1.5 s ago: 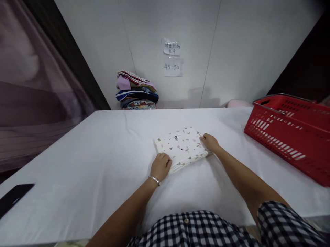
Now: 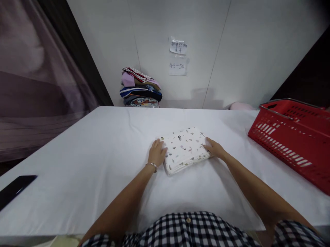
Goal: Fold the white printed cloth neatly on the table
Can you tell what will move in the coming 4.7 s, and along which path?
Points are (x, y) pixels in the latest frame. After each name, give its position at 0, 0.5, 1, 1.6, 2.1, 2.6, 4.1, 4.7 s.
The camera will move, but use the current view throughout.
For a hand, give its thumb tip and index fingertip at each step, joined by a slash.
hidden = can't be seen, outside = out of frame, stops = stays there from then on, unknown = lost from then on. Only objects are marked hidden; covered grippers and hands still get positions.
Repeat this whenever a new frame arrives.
left hand: (166, 149)/(164, 143) (167, 151)/(163, 146) (167, 154)/(172, 151) (173, 163)/(182, 158) (198, 179)/(200, 171) (198, 177)/(198, 173) (175, 163)/(175, 163) (174, 164)/(174, 164)
right hand: (204, 145)/(206, 138) (212, 136)/(211, 130) (194, 172)/(193, 167) (194, 173)/(192, 173) (216, 136)/(215, 138) (211, 136)/(213, 136) (218, 154)/(213, 151) (217, 155)/(214, 153)

